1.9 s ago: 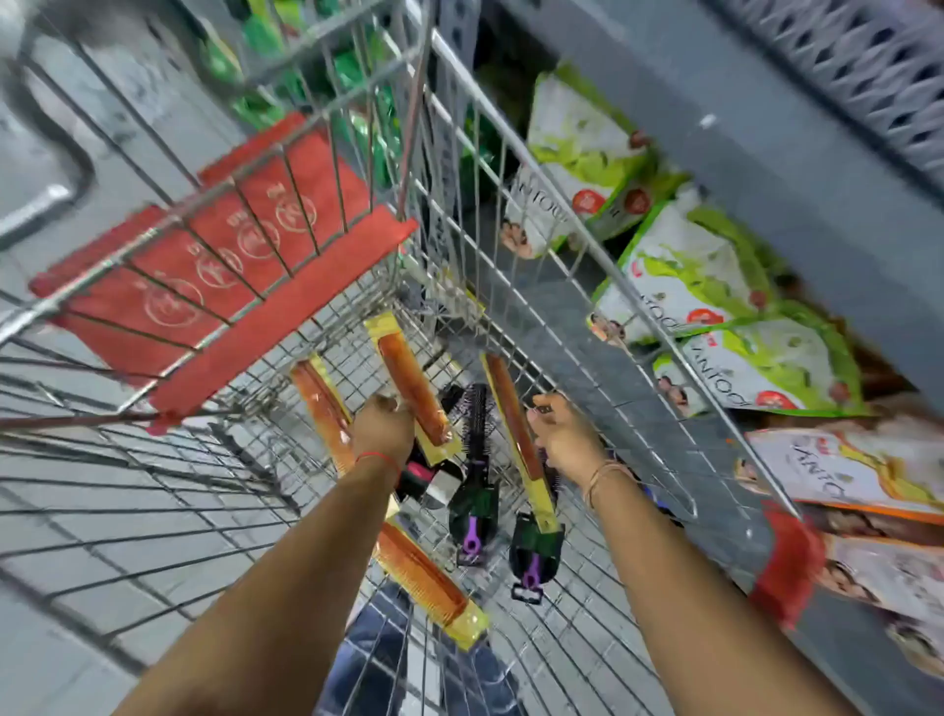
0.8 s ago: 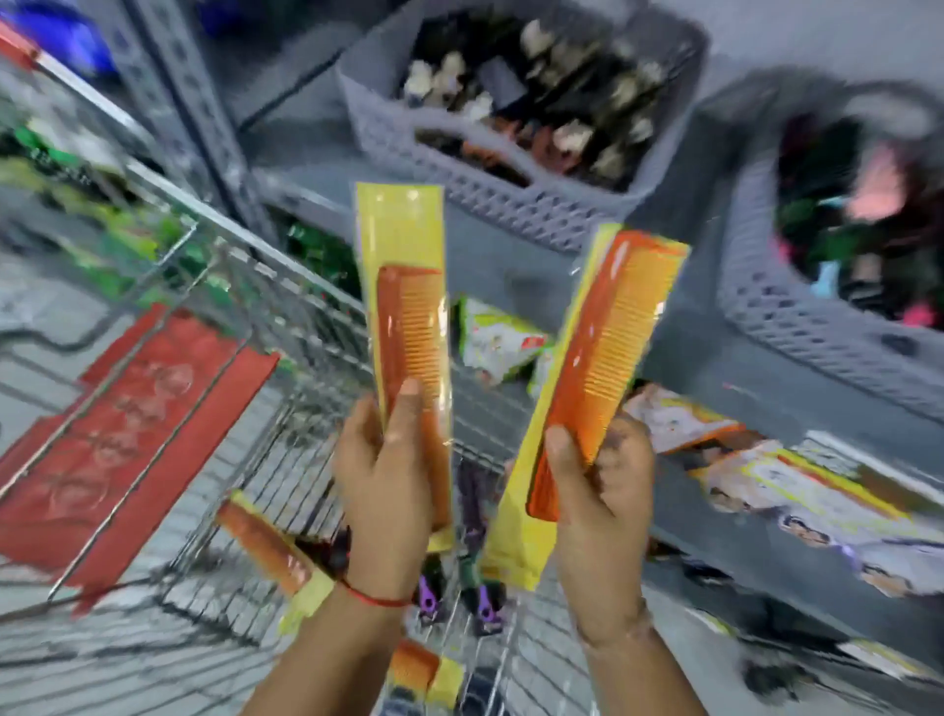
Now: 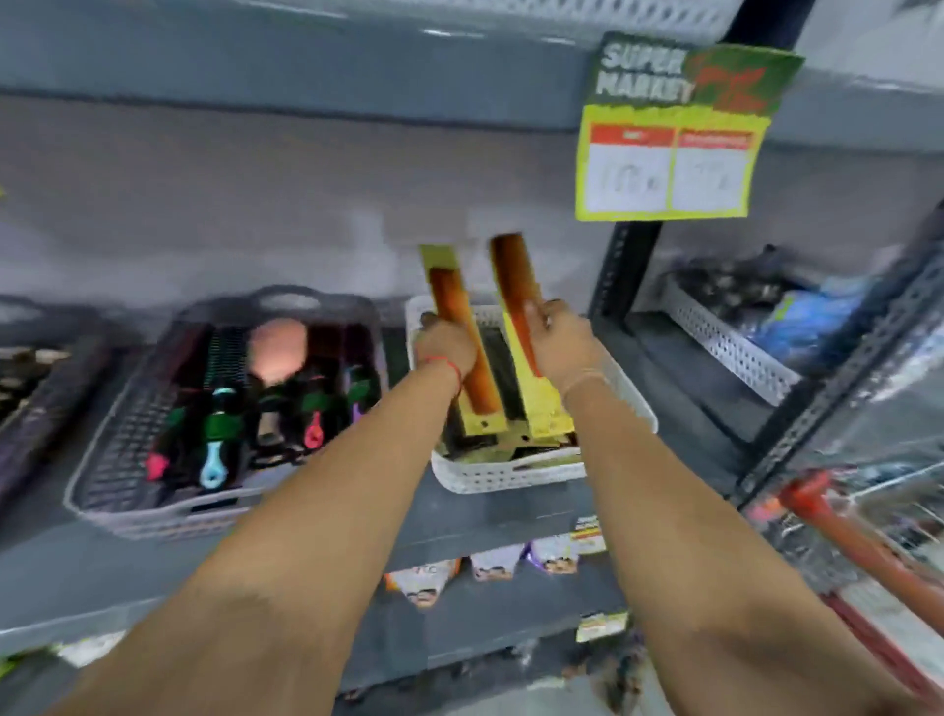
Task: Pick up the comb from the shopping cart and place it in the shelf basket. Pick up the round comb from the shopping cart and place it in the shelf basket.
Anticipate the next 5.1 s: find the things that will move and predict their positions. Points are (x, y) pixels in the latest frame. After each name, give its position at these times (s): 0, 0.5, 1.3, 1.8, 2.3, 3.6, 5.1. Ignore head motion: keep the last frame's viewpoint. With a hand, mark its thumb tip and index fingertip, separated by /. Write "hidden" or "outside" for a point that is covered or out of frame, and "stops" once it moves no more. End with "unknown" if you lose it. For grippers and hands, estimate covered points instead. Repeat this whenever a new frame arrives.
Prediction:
orange comb in yellow sleeve: (463, 340) (475, 395) hidden hidden hidden (449, 395) (449, 395)
orange comb in yellow sleeve: (528, 334) (540, 384) hidden hidden hidden (523, 386) (523, 386)
round brush with pink handle: outside outside outside outside outside (222, 389) hidden
round brush with purple handle: outside outside outside outside outside (353, 367) hidden
left hand: (459, 319)/(436, 328) (461, 365)/(447, 360) outside outside outside (216, 372)/(206, 380) outside
right hand: (528, 301)/(535, 320) (537, 356)/(561, 346) outside outside outside (337, 359)/(345, 376) outside

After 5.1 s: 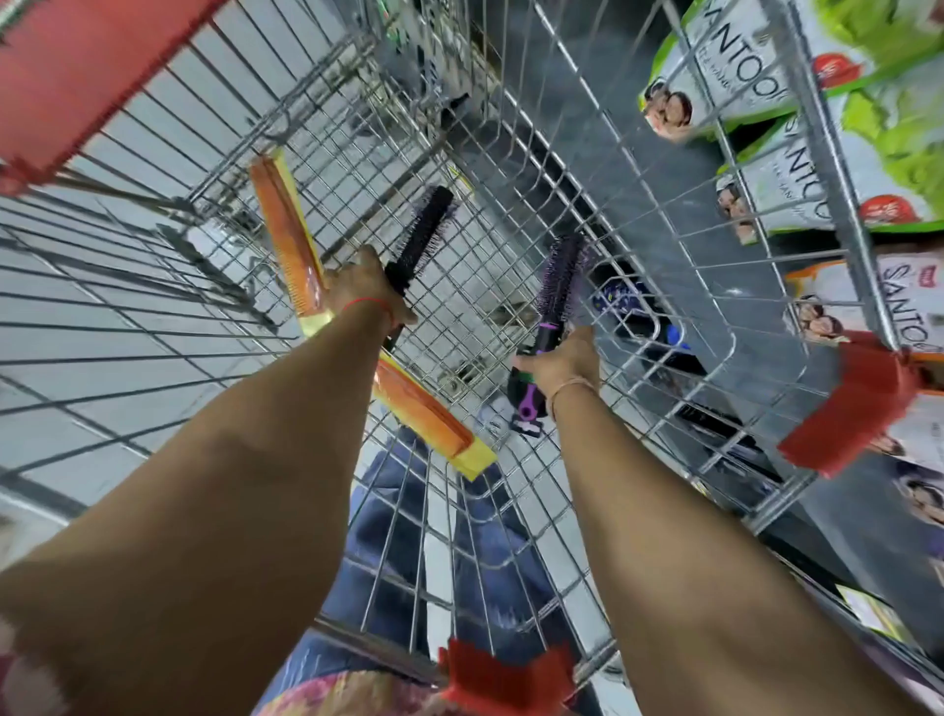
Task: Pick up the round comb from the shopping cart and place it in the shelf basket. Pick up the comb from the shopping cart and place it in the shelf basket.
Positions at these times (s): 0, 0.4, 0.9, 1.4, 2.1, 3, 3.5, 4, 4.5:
round brush with purple handle and white label: (401, 273) (401, 204) (425, 224) hidden hidden hidden hidden hidden hidden
round brush with purple handle: (547, 332) (552, 304) (597, 205) hidden hidden hidden hidden hidden hidden
orange comb in yellow sleeve: (291, 245) (291, 245) hidden hidden hidden hidden hidden (298, 242) (329, 215)
orange comb in yellow sleeve: (426, 415) (426, 415) (426, 415) (426, 415) (426, 415) (426, 415) (426, 415) (426, 415) (498, 288)
left hand: (406, 313)/(364, 268) (431, 242)/(425, 225) (420, 276)/(454, 250) unknown
right hand: (510, 356)/(557, 341) (519, 336)/(548, 321) (572, 277)/(621, 242) unknown

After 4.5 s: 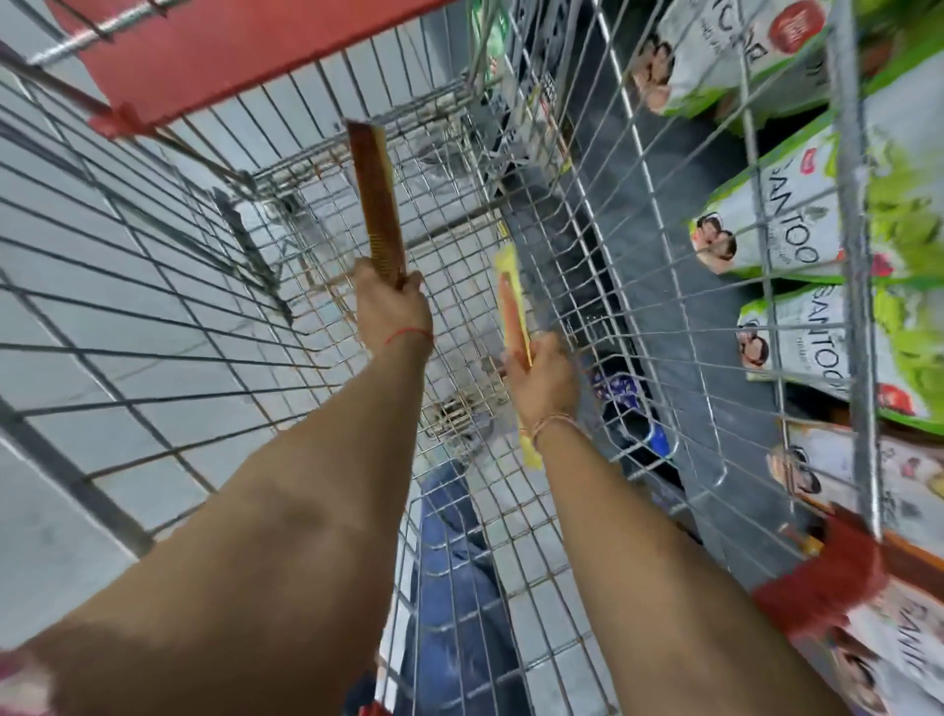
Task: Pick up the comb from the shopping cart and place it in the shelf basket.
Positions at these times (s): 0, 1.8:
orange comb in yellow sleeve: (382, 233) outside
orange comb in yellow sleeve: (518, 351) outside
left hand: (407, 271)/(384, 267) outside
right hand: (504, 349)/(532, 348) outside

